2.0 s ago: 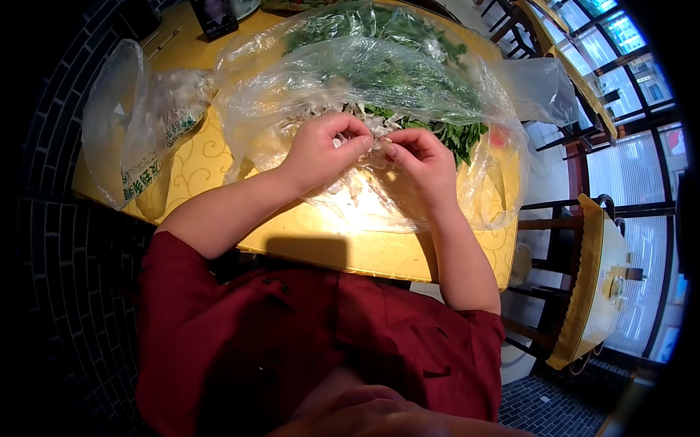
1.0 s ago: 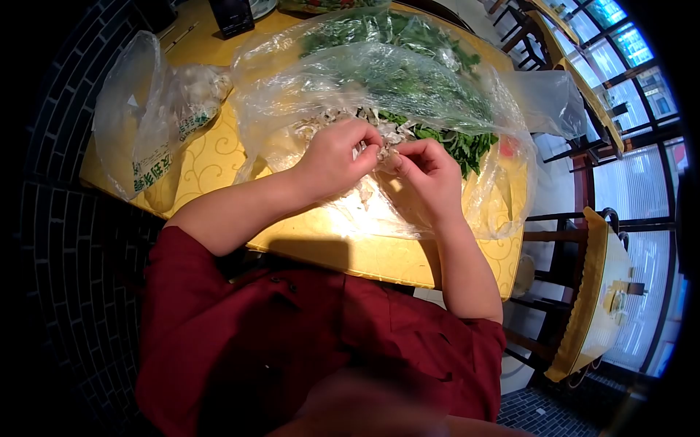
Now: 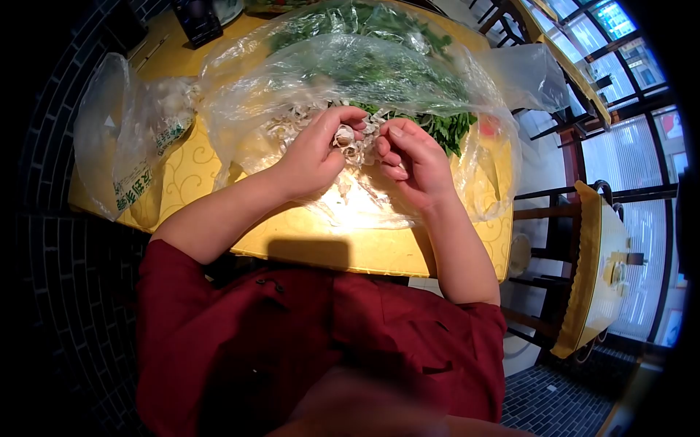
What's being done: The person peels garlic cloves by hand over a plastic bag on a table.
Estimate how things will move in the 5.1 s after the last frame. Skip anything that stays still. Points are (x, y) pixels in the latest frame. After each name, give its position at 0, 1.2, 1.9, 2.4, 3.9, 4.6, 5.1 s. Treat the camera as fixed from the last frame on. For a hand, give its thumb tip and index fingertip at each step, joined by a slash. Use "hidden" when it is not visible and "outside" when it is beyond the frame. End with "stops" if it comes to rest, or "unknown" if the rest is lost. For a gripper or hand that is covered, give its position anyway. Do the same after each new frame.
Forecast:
partial garlic bulb: (345, 137) (355, 158) (355, 154) (336, 129) (330, 141) stops
plump garlic clove: hidden hidden hidden (378, 136) (368, 143) (368, 145) (367, 148)
left hand: (342, 147)/(359, 114) (352, 170)/(359, 143) (361, 171)/(358, 147) (339, 135)/(352, 124) (350, 150)/(353, 139) (357, 148)/(358, 148) (356, 152)/(357, 151)
right hand: (396, 129)/(387, 130) (351, 163)/(365, 158) (370, 150)/(367, 165) (383, 134)/(368, 125) (375, 148)/(372, 131) (372, 151)/(372, 135) (369, 155)/(370, 140)

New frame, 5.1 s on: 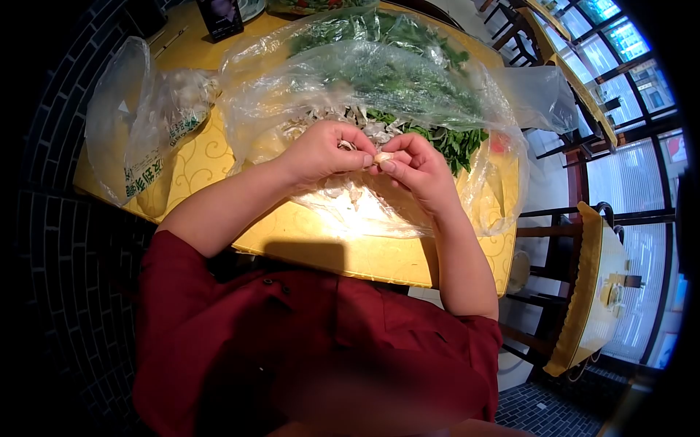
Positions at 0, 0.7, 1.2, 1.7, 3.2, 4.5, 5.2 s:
left hand: (372, 160)/(373, 159) (367, 155)/(369, 156) (370, 155)/(369, 157) (370, 154)/(370, 156) (367, 146)/(373, 135) (363, 149)/(367, 145) (364, 151)/(365, 144)
right hand: (384, 164)/(386, 149) (379, 164)/(382, 149) (380, 163)/(385, 145) (375, 160)/(380, 142) (398, 143)/(380, 146) (365, 168)/(372, 151) (367, 167)/(375, 156)

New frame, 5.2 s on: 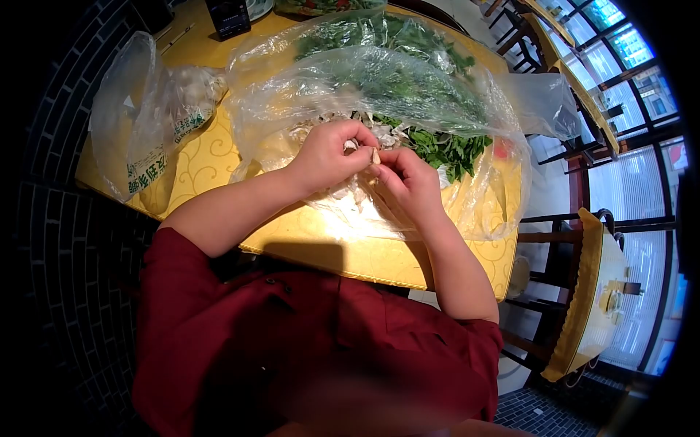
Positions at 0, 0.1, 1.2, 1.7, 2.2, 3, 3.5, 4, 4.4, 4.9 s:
plump garlic clove: (375, 156) (375, 156) (372, 161) (374, 160) (376, 160) (384, 152) (384, 155) (389, 152) (392, 152) (382, 158)
right hand: (372, 169)/(380, 158) (372, 169)/(380, 159) (372, 172)/(375, 163) (376, 167)/(373, 158) (379, 165)/(375, 159) (383, 160)/(386, 155) (387, 160)/(387, 159) (390, 156)/(392, 156) (395, 155)/(395, 156) (381, 165)/(389, 160)

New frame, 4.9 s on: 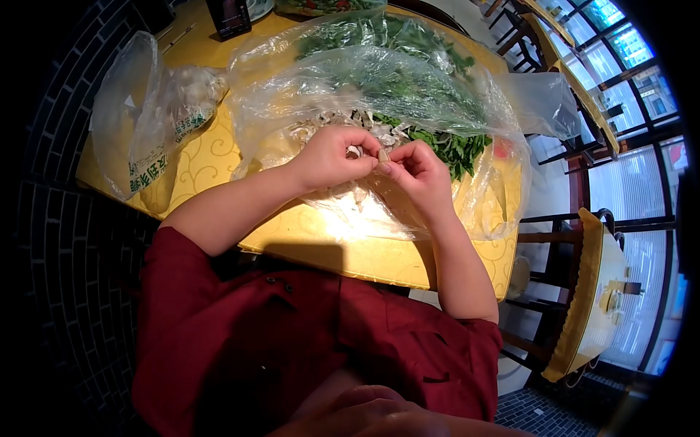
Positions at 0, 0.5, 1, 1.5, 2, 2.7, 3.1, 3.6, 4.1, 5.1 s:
left hand: (373, 162)/(376, 155) (372, 156)/(375, 151) (369, 157)/(372, 152) (370, 157)/(372, 152) (369, 158)/(371, 155) (377, 153)/(373, 155) (373, 154)/(370, 149) (380, 149)/(381, 140) (382, 171)/(379, 152) (385, 179)/(384, 174)
right hand: (381, 164)/(390, 160) (391, 154)/(390, 155) (382, 162)/(388, 160) (382, 162)/(389, 159) (382, 163)/(387, 161) (385, 161)/(386, 156) (374, 167)/(378, 158) (390, 163)/(389, 148) stops

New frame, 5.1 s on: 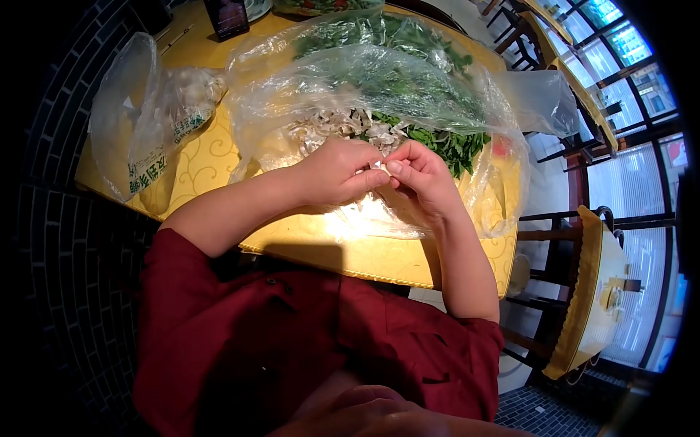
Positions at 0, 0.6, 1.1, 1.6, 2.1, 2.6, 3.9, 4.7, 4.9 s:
partial garlic bulb: hidden (359, 169) hidden hidden hidden hidden (349, 148) (352, 159) (353, 159)
left hand: (386, 178)/(384, 173) (386, 175)/(373, 168) (382, 183)/(374, 178) (379, 191)/(379, 182) (381, 186)/(378, 175) (366, 173)/(376, 169) (369, 151)/(369, 141) (371, 160)/(376, 151) (371, 159)/(372, 152)
right hand: (390, 163)/(391, 163) (392, 155)/(391, 152) (389, 166)/(393, 165) (391, 176)/(396, 172) (394, 171)/(397, 169) (388, 168)/(391, 168) (385, 168)/(390, 152) (380, 170)/(384, 157) (378, 171)/(384, 158)

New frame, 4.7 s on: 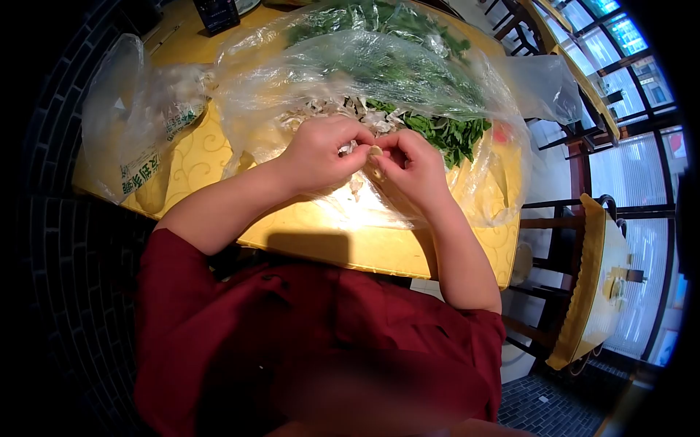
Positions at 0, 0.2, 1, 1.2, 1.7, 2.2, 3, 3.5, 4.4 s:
partial garlic bulb: (346, 149) (346, 148) (349, 142) (351, 141) (356, 137) (361, 133) (352, 142) (356, 143) (365, 148)
plump garlic clove: (374, 152) (373, 152) (375, 145) (379, 141) (398, 130) hidden hidden hidden hidden
left hand: (365, 149)/(370, 140) (365, 148)/(366, 140) (362, 140)/(363, 132) (360, 137)/(360, 130) (355, 135)/(363, 124) (356, 145)/(376, 97) (370, 148)/(368, 131) (367, 154)/(377, 128) (376, 159)/(385, 145)
right hand: (375, 159)/(379, 145) (374, 160)/(379, 147) (376, 152)/(381, 140) (382, 148)/(386, 139) (406, 131)/(398, 125) (393, 142)/(386, 134) (385, 150)/(386, 144) (390, 148)/(393, 144) (375, 153)/(382, 159)

